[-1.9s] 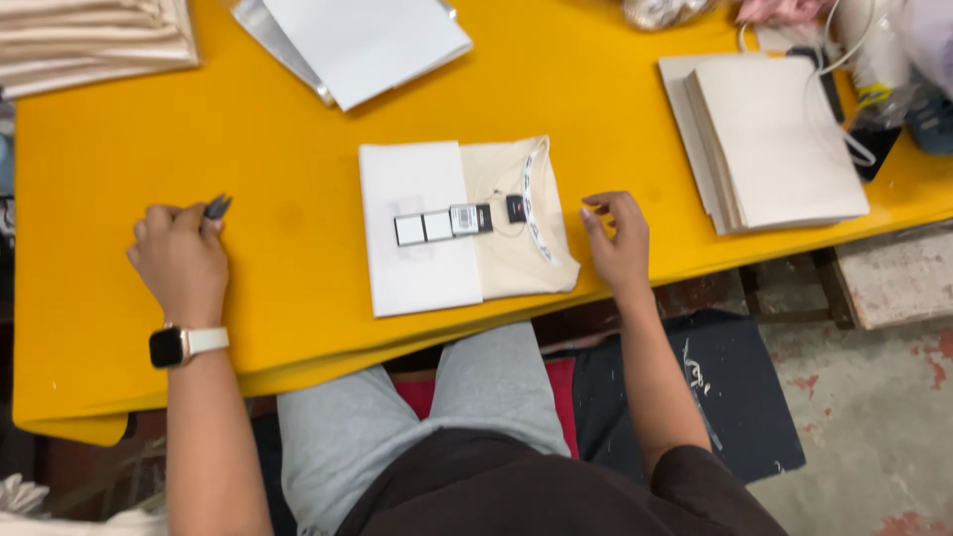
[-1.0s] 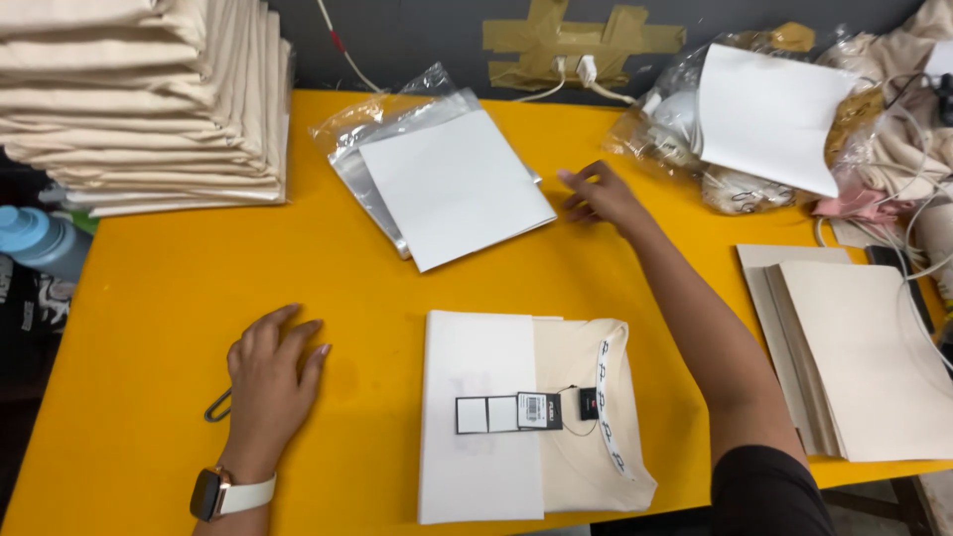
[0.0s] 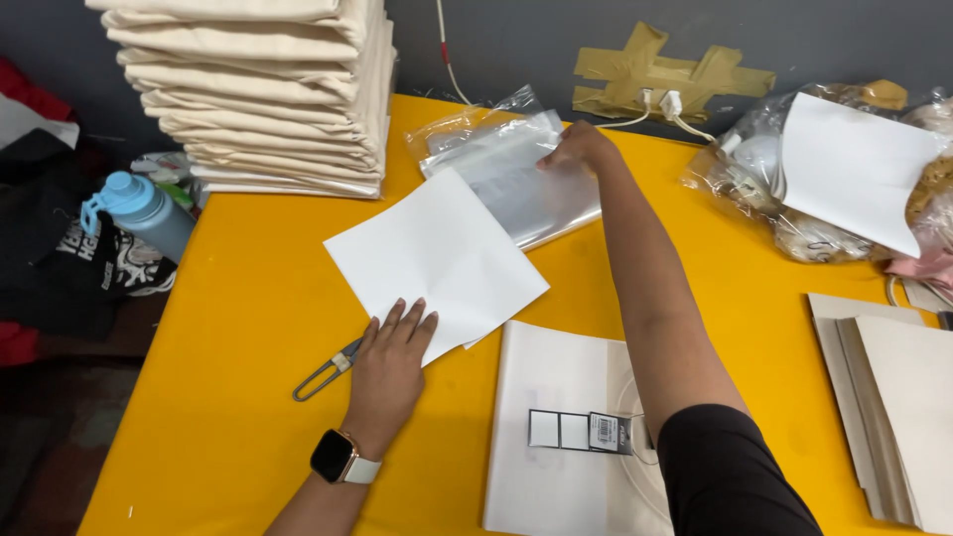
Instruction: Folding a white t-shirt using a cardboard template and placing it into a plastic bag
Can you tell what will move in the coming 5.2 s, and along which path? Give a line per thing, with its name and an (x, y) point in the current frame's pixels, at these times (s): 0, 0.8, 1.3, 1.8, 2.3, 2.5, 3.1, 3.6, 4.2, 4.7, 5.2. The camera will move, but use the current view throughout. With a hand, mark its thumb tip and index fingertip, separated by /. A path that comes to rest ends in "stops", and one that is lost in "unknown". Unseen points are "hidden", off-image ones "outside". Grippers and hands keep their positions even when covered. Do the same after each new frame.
black thread snips: (332, 368) (332, 368) (332, 368) (332, 368) (332, 368) (332, 368) (332, 368) (332, 368) (371, 309) (327, 257) (328, 222)
white paper sheets: (436, 264) (432, 264) (429, 257) (460, 188) (466, 202) stops
stack of clear plastic bags: (514, 176) (749, 277) (788, 407) stops
single clear plastic bag: hidden hidden hidden hidden (790, 360) (805, 315) (358, 278) (309, 361) (172, 414) (246, 400) (242, 398)
left hand: (408, 351)/(436, 318) (401, 359)/(431, 317) (400, 350)/(430, 311) (480, 262)/(460, 230) (624, 321)/(613, 278) (728, 348)/(684, 246) (285, 295)/(276, 293) (421, 397)/(367, 337) (186, 413)/(174, 407) (308, 477)/(313, 465) (306, 460)/(299, 432)
right hand: (540, 170)/(565, 140) (898, 322)/(913, 302) outside (718, 276)/(752, 264) (854, 220)/(864, 221) (861, 203)/(884, 207) (507, 329)/(516, 328) (408, 326)/(380, 329) (387, 314)/(393, 297) (338, 267)/(336, 250) (337, 213)/(299, 206)

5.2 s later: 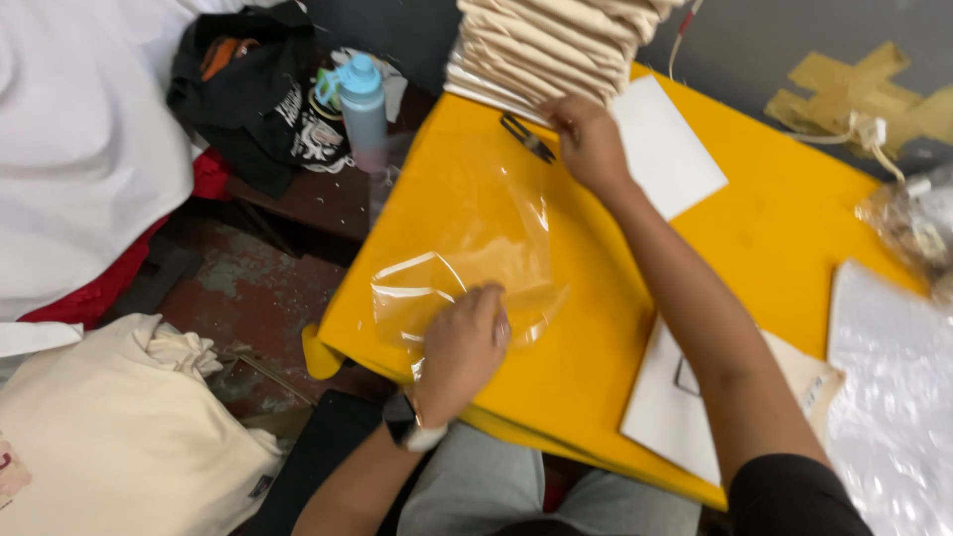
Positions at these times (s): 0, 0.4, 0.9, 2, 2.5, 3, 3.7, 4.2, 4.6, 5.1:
single clear plastic bag: (462, 253) (521, 235) (534, 251) (527, 255) (595, 289) (578, 280) (558, 239) (544, 226) (471, 193) (515, 230)
folded cream t-shirt with paper wrap and tags: (722, 405) (722, 405) (722, 405) (727, 397) (748, 413) (744, 407) (746, 408) (701, 393) (698, 393) (690, 389)
left hand: (499, 320)/(498, 296) (567, 282)/(561, 271) (552, 301)/(555, 286) (631, 295)/(610, 272) (696, 355)/(691, 320) (625, 315)/(633, 304) (594, 261)/(584, 246) (573, 248)/(581, 245) (396, 74)/(409, 63) (595, 240)/(596, 224)
right hand: (567, 124)/(539, 108) (616, 285)/(614, 253) (589, 289)/(598, 283) (727, 325)/(729, 299) (723, 327)/(736, 267) (728, 323)/(740, 271) (728, 324)/(737, 272) (691, 309)/(696, 261) (688, 310)/(694, 265) (679, 306)/(694, 257)

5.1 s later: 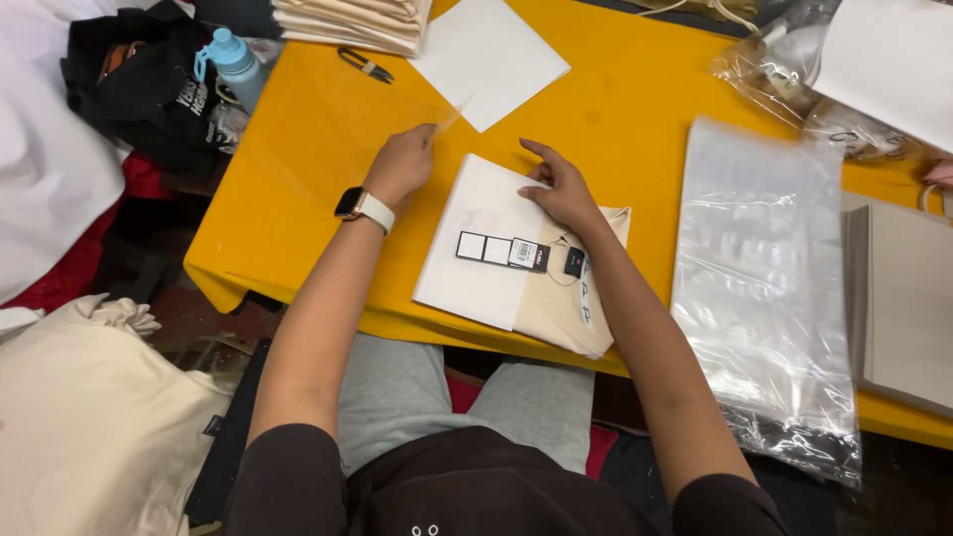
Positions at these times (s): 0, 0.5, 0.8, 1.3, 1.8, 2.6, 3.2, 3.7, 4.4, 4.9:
single clear plastic bag: (350, 149) (355, 167) (346, 160) (370, 163) (359, 172) (359, 208) (396, 218) (382, 182) (360, 204) (351, 216)
left hand: (425, 144)/(433, 132) (468, 219)/(489, 198) (416, 178)/(429, 161) (458, 204)/(489, 181) (429, 254)/(444, 223) (452, 329)/(453, 335) (511, 304)/(509, 310) (399, 298)/(405, 296) (393, 324)/(399, 321) (417, 332)/(421, 330)
right hand: (522, 191)/(522, 142) (522, 193)/(527, 133) (522, 191)/(526, 134) (516, 192)/(522, 128) (516, 193)/(501, 173) (521, 189)/(510, 145) (536, 185)/(531, 179) (518, 201)/(514, 196) (500, 211)/(498, 210) (505, 210)/(501, 206)

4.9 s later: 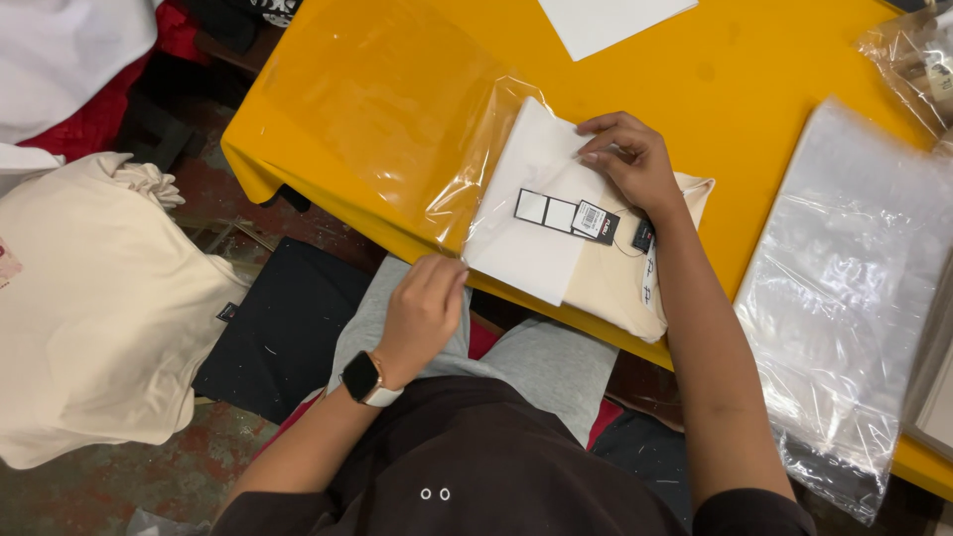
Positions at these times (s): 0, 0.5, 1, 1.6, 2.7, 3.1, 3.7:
single clear plastic bag: (414, 127) (421, 138) (414, 129) (415, 146) (540, 159) (539, 146) (556, 175)
folded cream t-shirt with paper wrap and tags: (578, 219) (579, 219) (582, 219) (582, 217) (625, 216) (624, 215) (567, 191)
left hand: (462, 273)/(467, 272) (523, 304)/(533, 307) (459, 282)/(460, 280) (519, 308)/(526, 311) (620, 319)/(644, 310) (689, 233)/(695, 176) (627, 190)/(683, 155)
right hand: (583, 157)/(581, 153) (593, 157)/(596, 148) (578, 165)/(577, 156) (597, 146)/(597, 150) (685, 239)/(749, 201) (727, 286)/(731, 274) (616, 233)/(625, 208)

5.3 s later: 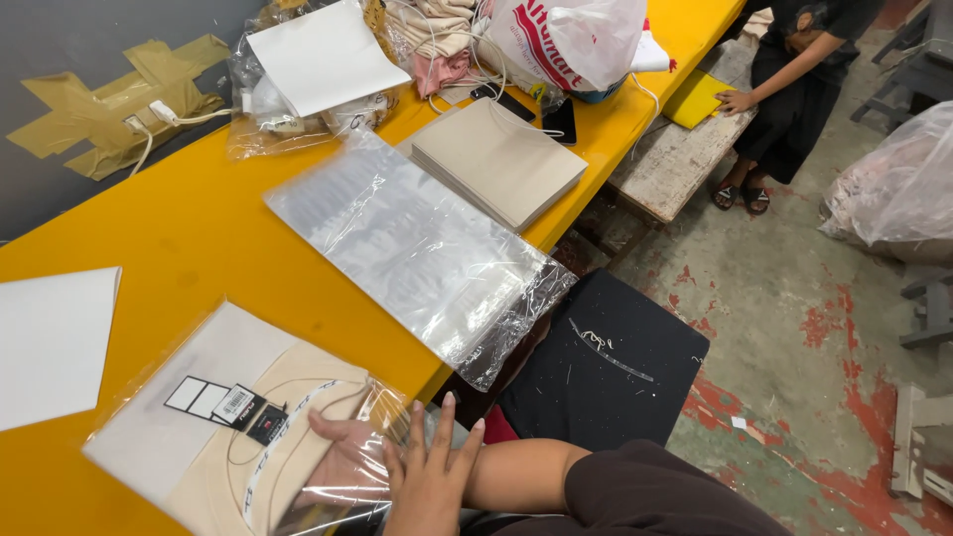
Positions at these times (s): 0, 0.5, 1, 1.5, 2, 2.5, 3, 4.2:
single clear plastic bag: (253, 432) (263, 457) (242, 443) (220, 428) (147, 442) (60, 363) (184, 395) (220, 423)
folded cream t-shirt with paper wrap and tags: (235, 421) (223, 464) (225, 451) (228, 439) (171, 464) (79, 365) (152, 386) (164, 406)
left hand: (447, 504)/(480, 421) (116, 448)/(81, 433) unknown
right hand: (313, 462)/(285, 481) (306, 462)/(295, 471) (323, 243)/(312, 229) (269, 330)/(260, 346) (209, 297)/(195, 298) (101, 210)/(94, 212) (332, 350)/(307, 348) outside

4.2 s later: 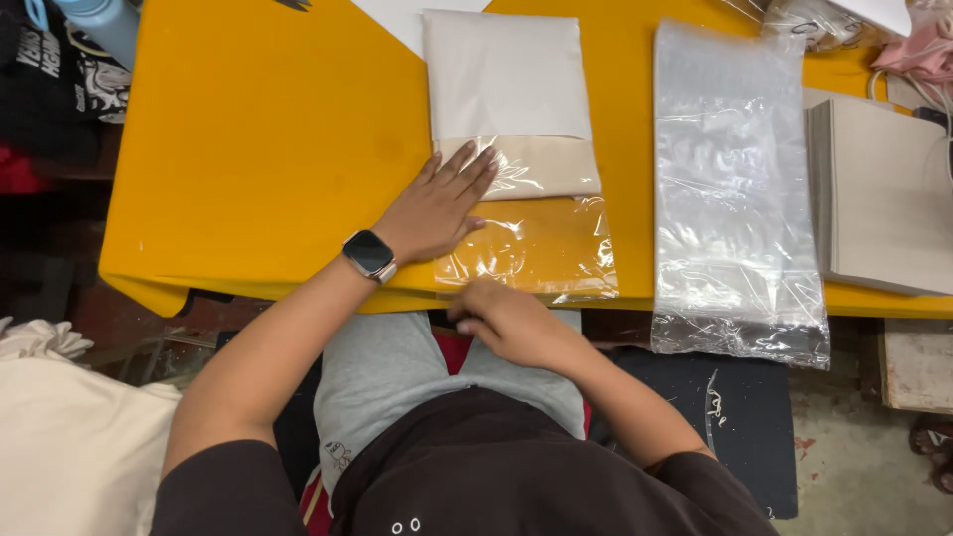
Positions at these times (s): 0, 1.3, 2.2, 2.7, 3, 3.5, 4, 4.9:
single clear plastic bag: (515, 152) (531, 135) (523, 132) (520, 149) (514, 157) (514, 182) (507, 175) (502, 150)
folded cream t-shirt with paper wrap and tags: (509, 104) (509, 104) (509, 104) (509, 104) (509, 104) (508, 138) (507, 154) (502, 147)
left hand: (487, 218)/(493, 167) (483, 162)/(490, 113) (512, 189)/(515, 143) (486, 202)/(498, 150) (458, 225)/(478, 183) (448, 312)/(471, 237) (448, 266)/(464, 245) (421, 190)/(422, 199)
right hand: (459, 318)/(463, 305) (466, 266)/(465, 268) (477, 269)/(484, 277) (689, 461)/(682, 468) (634, 254)/(623, 215) (591, 270)/(573, 241) (609, 228)/(587, 236) (594, 178)/(582, 197)

